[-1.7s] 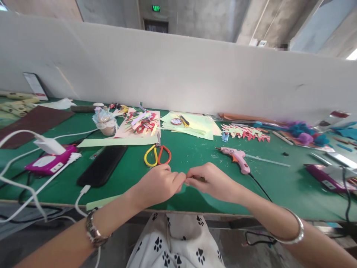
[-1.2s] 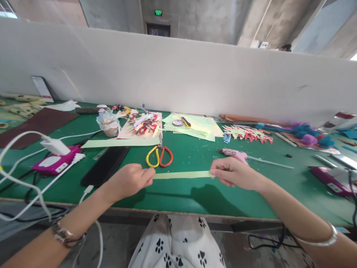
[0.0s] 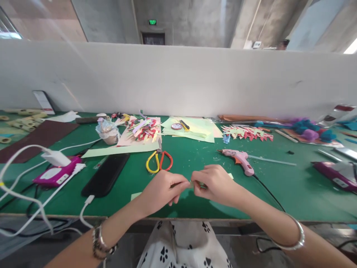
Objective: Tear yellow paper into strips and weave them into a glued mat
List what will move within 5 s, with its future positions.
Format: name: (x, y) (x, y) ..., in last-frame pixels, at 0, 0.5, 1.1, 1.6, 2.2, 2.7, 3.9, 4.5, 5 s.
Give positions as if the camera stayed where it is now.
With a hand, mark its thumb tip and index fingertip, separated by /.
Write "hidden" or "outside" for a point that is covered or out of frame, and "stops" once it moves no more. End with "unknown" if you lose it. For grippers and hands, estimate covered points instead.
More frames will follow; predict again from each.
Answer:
pale yellow-green paper strip: (191, 184) (171, 179) (185, 187) (179, 173) (179, 183) (187, 192) (176, 182) (182, 186) (182, 162)
left hand: (189, 182)/(181, 199) (165, 178)/(162, 193) (176, 182)/(173, 192) (122, 171)/(118, 179) (174, 186)/(166, 196) (185, 188)/(179, 200) (168, 183)/(159, 198) (171, 181)/(171, 190) (124, 162)/(121, 169)
right hand: (199, 182)/(198, 189) (222, 164)/(215, 164) (190, 186)/(196, 196) (219, 174)/(224, 184) (196, 180)/(196, 181) (195, 187)/(195, 192) (201, 174)/(198, 169) (187, 182)/(193, 189) (223, 161)/(230, 170)

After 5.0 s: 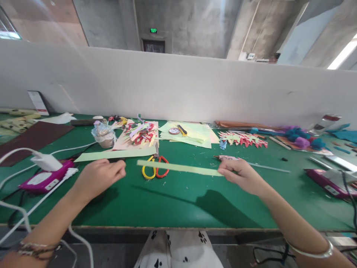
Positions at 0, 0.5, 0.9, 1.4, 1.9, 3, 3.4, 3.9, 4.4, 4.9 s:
pale yellow-green paper strip: (180, 168) (182, 188) (167, 187) (174, 172) (176, 174) (184, 199) (178, 198) (170, 203) (171, 208) (174, 209)
left hand: (120, 167)/(116, 175) (180, 187)/(174, 192) (165, 186)/(158, 194) (136, 164)/(134, 172) (168, 151)/(171, 158) (182, 145)/(180, 151) (182, 151)/(181, 157) (182, 154)/(180, 162) (184, 154)/(182, 165) (184, 153)/(181, 165)
right hand: (220, 169)/(227, 178) (197, 187)/(199, 191) (223, 167)/(223, 173) (204, 180)/(211, 189) (183, 181)/(183, 194) (179, 153)/(183, 156) (181, 156)/(184, 160) (183, 156)/(188, 164) stops

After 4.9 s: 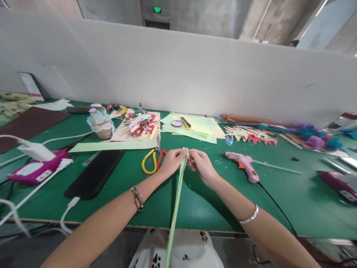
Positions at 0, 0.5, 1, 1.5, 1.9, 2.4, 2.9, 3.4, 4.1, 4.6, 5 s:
pale yellow-green paper strip: (176, 208) (175, 209) (185, 210) (176, 206) (183, 202) (177, 196) (183, 187) (185, 184) (186, 177) (181, 167) (182, 169)

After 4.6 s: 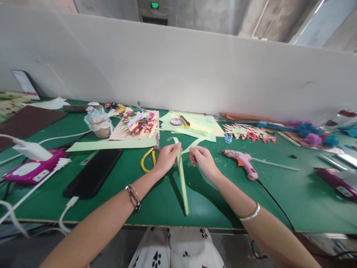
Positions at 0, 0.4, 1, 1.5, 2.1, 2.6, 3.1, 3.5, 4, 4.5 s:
pale yellow-green paper strip: (181, 165) (182, 167) (182, 165) (184, 164) (182, 143) (182, 141) (178, 140) stops
left hand: (182, 143)/(181, 156) (189, 147)/(186, 162) (187, 147)/(185, 161) (189, 149)/(189, 163) (189, 148)/(187, 162) (190, 148)/(188, 160) (186, 145)/(185, 158) (186, 147)/(184, 160) (188, 149)/(186, 161) (190, 149)/(187, 162)

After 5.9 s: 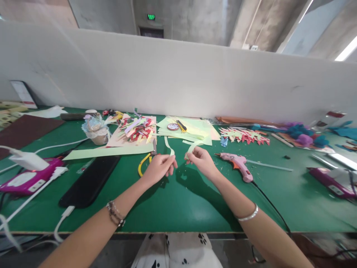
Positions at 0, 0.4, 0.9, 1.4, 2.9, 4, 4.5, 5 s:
pale yellow-green paper strip: (169, 147) (168, 168) (143, 151) (171, 156) (162, 168) (126, 151) (132, 158) (133, 163)
pale yellow-green paper strip: (196, 143) (181, 146) (194, 148) (185, 155) (169, 181) (130, 169) (132, 178) (132, 185)
pale yellow-green paper strip: hidden hidden hidden hidden hidden (194, 134) (189, 144) (183, 150)
left hand: (177, 156)/(175, 170) (166, 186)/(163, 204) (132, 155)/(127, 172) (180, 128)/(182, 136) (173, 138)/(175, 143) (140, 133)/(135, 125) (138, 144)/(136, 137) (144, 142)/(139, 130)
right hand: (186, 154)/(190, 158) (182, 165)/(184, 164) (213, 154)/(205, 146) (181, 126)/(179, 122) (165, 162)/(167, 164) (179, 139)/(180, 135) (176, 135)/(177, 134) (174, 134)/(172, 139)

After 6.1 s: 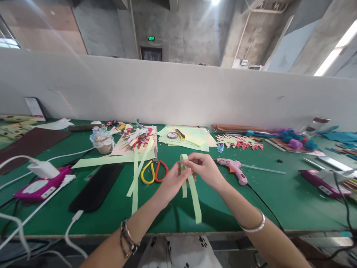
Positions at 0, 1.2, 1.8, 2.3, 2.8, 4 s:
pale yellow-green paper strip: (187, 165) (188, 175) (189, 175) (180, 183) (179, 188) (183, 182)
left hand: (192, 165)/(191, 164) (192, 173)/(195, 179) (182, 184)/(179, 195) (174, 185)/(173, 194) (180, 189)/(178, 196) (171, 184)/(167, 190)
right hand: (183, 162)/(185, 167) (189, 154)/(186, 160) (190, 178)/(189, 172) (190, 184)/(190, 190) (182, 191)/(180, 195) (198, 182)/(199, 187)

